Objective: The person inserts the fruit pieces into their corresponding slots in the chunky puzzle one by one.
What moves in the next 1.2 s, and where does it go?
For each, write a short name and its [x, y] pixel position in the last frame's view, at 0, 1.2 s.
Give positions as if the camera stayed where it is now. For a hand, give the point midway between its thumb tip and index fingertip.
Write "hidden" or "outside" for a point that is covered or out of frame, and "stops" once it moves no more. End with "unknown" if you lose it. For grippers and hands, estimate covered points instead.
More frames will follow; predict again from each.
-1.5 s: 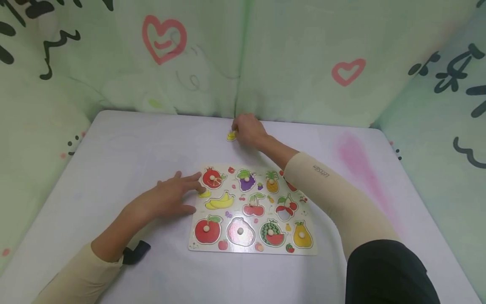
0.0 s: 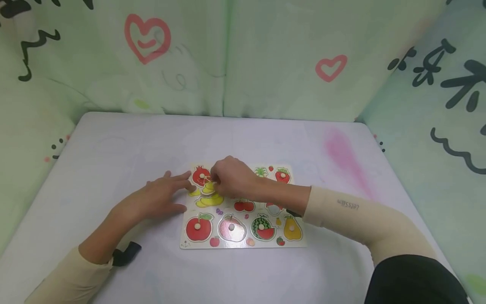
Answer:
yellow banana puzzle piece: [210, 188] [205, 202]
right hand: [221, 184] [215, 199]

